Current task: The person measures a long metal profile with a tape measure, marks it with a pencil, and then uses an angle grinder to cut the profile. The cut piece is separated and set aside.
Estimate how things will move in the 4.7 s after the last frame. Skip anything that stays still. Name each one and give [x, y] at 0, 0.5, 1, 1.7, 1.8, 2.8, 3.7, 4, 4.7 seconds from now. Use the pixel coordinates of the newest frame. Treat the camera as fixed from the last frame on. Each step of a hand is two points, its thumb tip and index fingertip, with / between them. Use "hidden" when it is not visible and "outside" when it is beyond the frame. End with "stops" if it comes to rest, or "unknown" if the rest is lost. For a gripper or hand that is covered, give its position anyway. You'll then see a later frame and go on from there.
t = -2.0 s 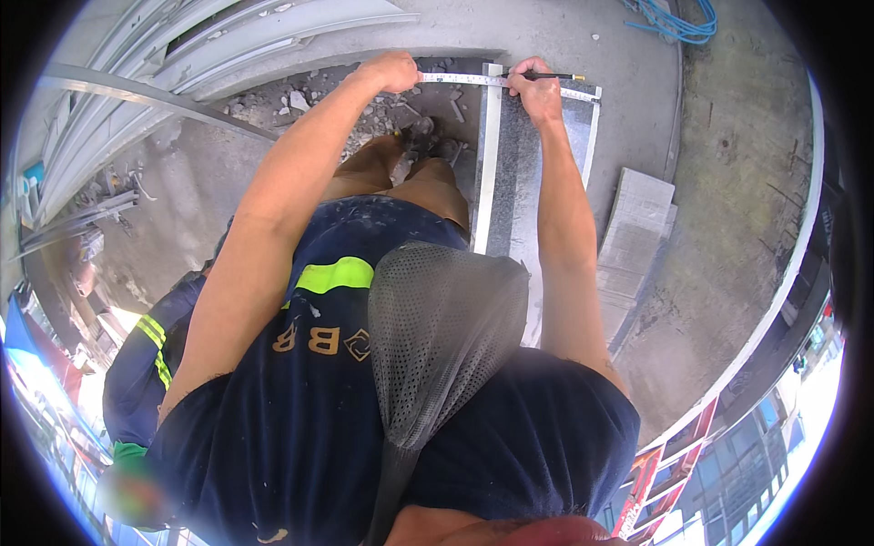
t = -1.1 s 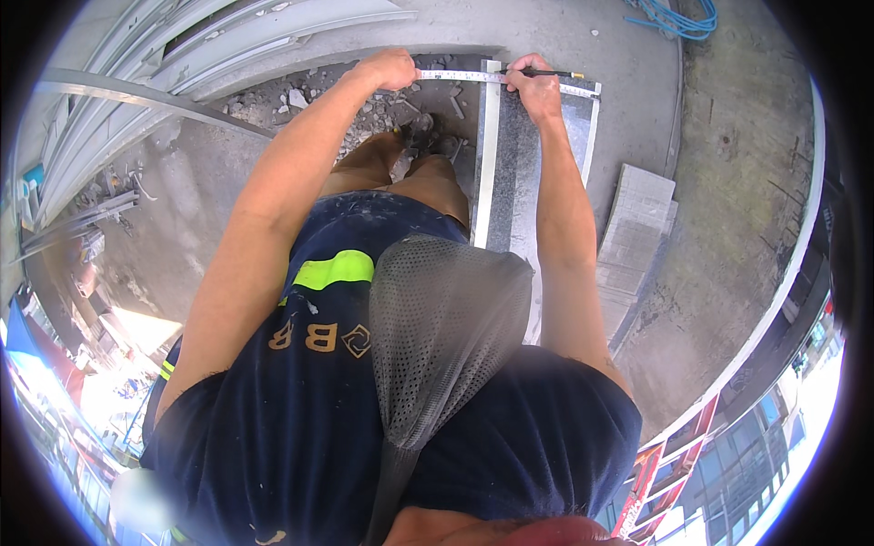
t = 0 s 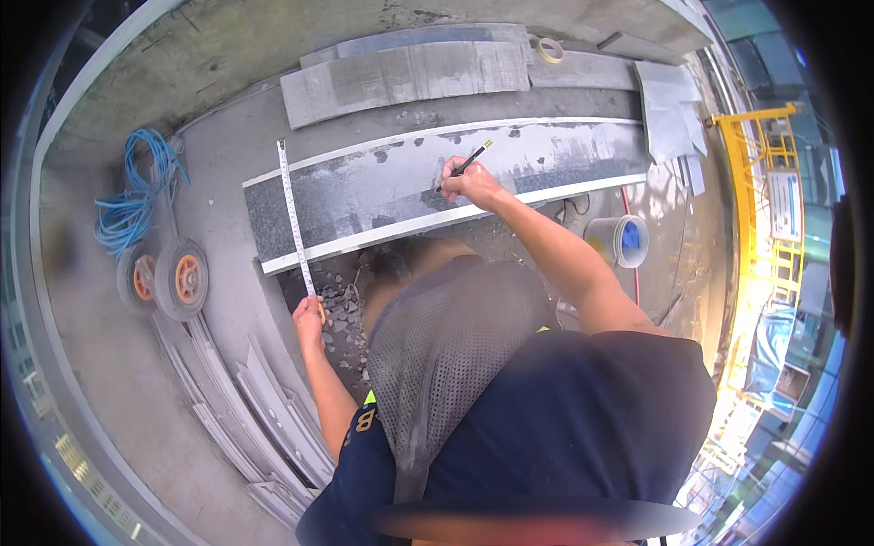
white tape measure: [299, 246] [490, 180] [601, 183] [607, 183] [605, 186] [612, 193] stops
black pencil: [470, 160] [582, 272] [645, 314] [675, 223] [679, 207] [602, 147] stops
left hand: [311, 293]/[322, 299] [479, 224]/[482, 232] [600, 216]/[602, 218] [619, 218]/[620, 217] stops
right hand: [447, 186]/[449, 182] [575, 274]/[571, 279] [635, 306]/[635, 306] [679, 235]/[680, 236] [670, 213]/[669, 213] [607, 168]/[605, 166] stops

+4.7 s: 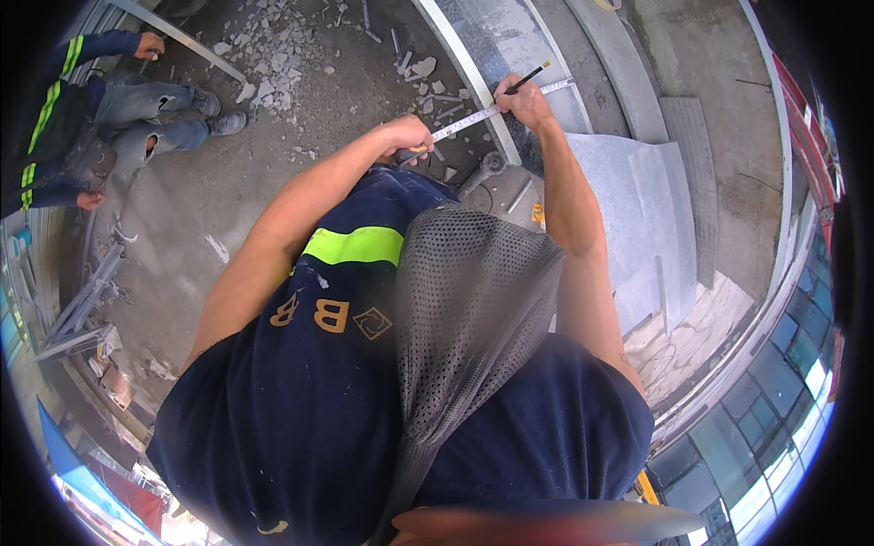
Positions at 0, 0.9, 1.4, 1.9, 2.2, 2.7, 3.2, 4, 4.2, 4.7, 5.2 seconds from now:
white tape measure: [464, 123] [480, 114] hidden hidden hidden hidden hidden hidden hidden hidden hidden
black pencil: [526, 79] [587, 97] [550, 167] [574, 90] [597, 75] outside outside [314, 27] [293, 26] [347, 59] [438, 32]
long aluminium profile: [157, 22] [157, 22] [157, 22] [157, 22] [157, 22] [157, 22] hidden hidden hidden outside outside
left hand: [433, 141]/[429, 150] [438, 143]/[438, 148] [483, 118]/[477, 125] [395, 71]/[393, 67] [217, 103]/[221, 107] [124, 13]/[119, 24] unknown
right hand: [500, 102]/[501, 98] [546, 99]/[548, 92] [518, 173]/[525, 160] [550, 98]/[570, 98] [582, 95]/[596, 88] outside outside [303, 33]/[318, 29] [278, 35]/[310, 26] [347, 74]/[377, 58] [435, 50]/[461, 44]

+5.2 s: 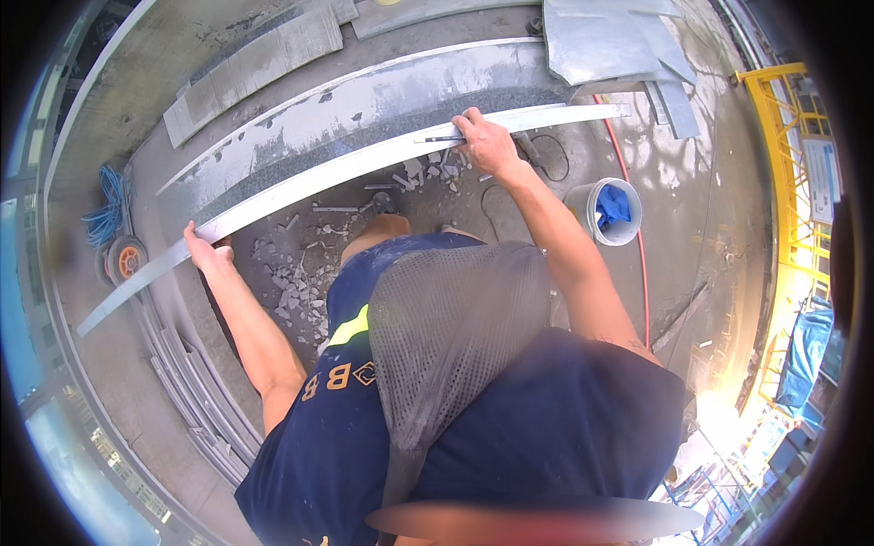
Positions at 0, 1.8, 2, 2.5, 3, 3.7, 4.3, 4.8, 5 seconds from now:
black pencil: [440, 139] [504, 120] [502, 116] [508, 119] [491, 138] [531, 124] [533, 126] [533, 140] [527, 144]
long aluminium profile: [341, 169] [355, 179] [353, 175] [363, 173] [407, 176] [412, 165] [384, 169] [376, 186] [376, 195]
left hand: [188, 221]/[196, 221] [273, 198]/[293, 203] [280, 192]/[301, 199] [291, 189]/[312, 196] [275, 200]/[290, 210] [302, 174]/[315, 184] [307, 177]/[325, 183] [301, 189]/[313, 193] [293, 201]/[299, 205]
right hand: [458, 146]/[458, 123] [521, 133]/[511, 111] [522, 130]/[512, 110] [529, 131]/[519, 114] [514, 149]/[509, 132] [551, 133]/[546, 121] [551, 138]/[544, 120] [550, 150]/[541, 129] [545, 157]/[535, 133]

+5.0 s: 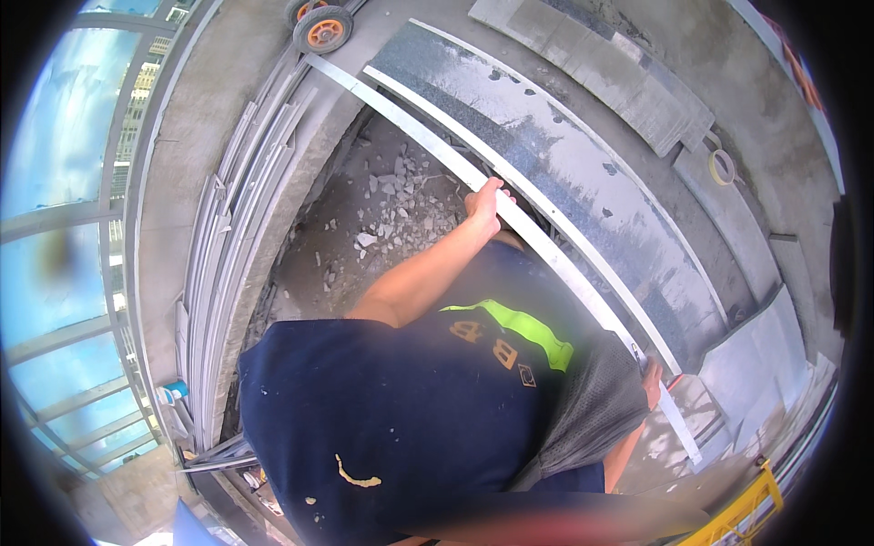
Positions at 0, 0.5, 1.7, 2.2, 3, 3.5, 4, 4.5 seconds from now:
black pencil: [639, 355] [639, 342] [615, 289] [621, 279] [639, 300] [652, 409] [685, 389] [687, 385]
long aluminium profile: [539, 242] [536, 231] [535, 190] [543, 187] [549, 202] [573, 228] stops
left hand: [500, 181]/[499, 186] [479, 155]/[478, 163] [468, 110]/[463, 131] [467, 134]/[483, 116] [465, 137]/[473, 113] [442, 197]/[437, 192] [482, 135]/[496, 148] unknown
right hand: [635, 375]/[651, 358] [633, 360]/[651, 339] [616, 302]/[631, 283] [619, 290]/[632, 272] [632, 312]/[655, 301] [648, 390]/[644, 390] [685, 368]/[679, 368] [687, 367]/[677, 365]

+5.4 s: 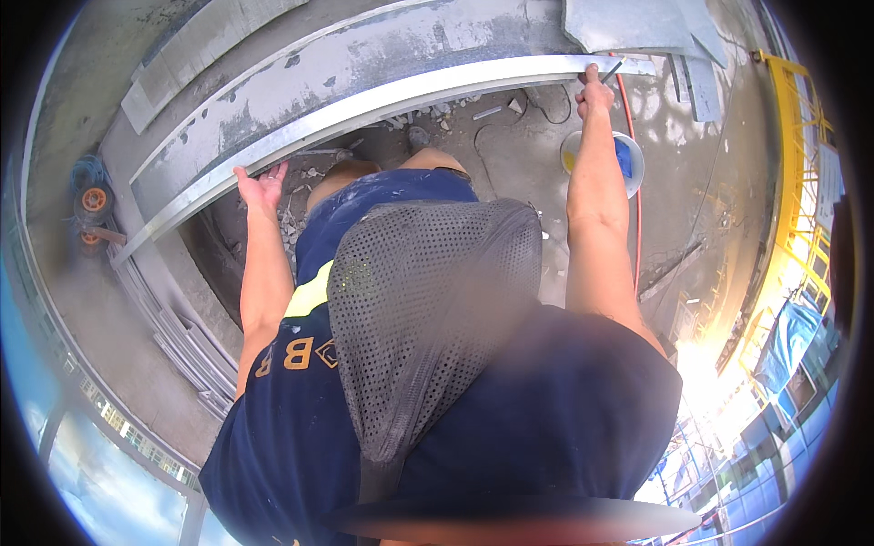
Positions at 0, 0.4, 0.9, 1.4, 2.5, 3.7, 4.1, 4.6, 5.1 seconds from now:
black pencil: [609, 72] hidden hidden hidden hidden hidden hidden hidden [394, 90]
long aluminium profile: [376, 104] [306, 125] [283, 125] [289, 126] [278, 136] [327, 135] stops
left hand: [233, 168]/[258, 160] [205, 211]/[188, 206] [197, 198]/[192, 178] [198, 196]/[197, 180] [163, 222]/[179, 206] [165, 215]/[186, 205] [162, 220]/[182, 208] stops
right hand: [594, 66]/[585, 81] [538, 75]/[533, 90] [424, 75]/[437, 92] [424, 77]/[437, 94] [446, 77]/[445, 94] [368, 113]/[373, 128] [365, 107]/[370, 116] [361, 110]/[365, 117] [357, 94]/[396, 115]

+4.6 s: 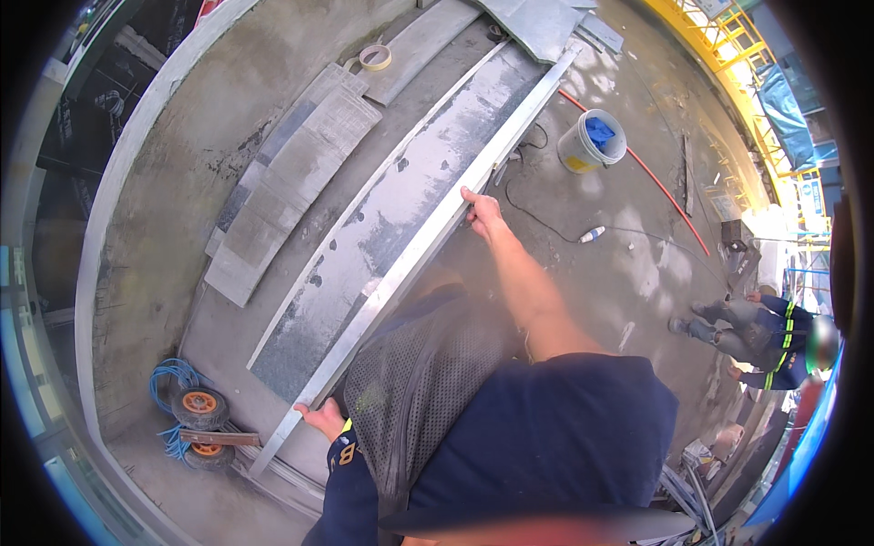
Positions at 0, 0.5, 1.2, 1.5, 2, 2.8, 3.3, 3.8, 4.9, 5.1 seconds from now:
black pencil: hidden [473, 163] [491, 154] [499, 150] [511, 144] [509, 142] [509, 142] [511, 142] [511, 131] [509, 125]
long aluminium profile: [415, 250] [415, 247] [377, 305] [385, 303] [439, 237] [440, 234] [440, 233] [440, 236] [430, 243] [428, 242]
right hand: [461, 189]/[463, 196] [450, 180]/[483, 182] [487, 142]/[508, 151] [489, 143]/[502, 154] [487, 157]/[511, 161] [487, 156]/[508, 162] [487, 156]/[508, 161] [487, 157]/[509, 163] [489, 150]/[504, 155] [488, 144]/[505, 147]

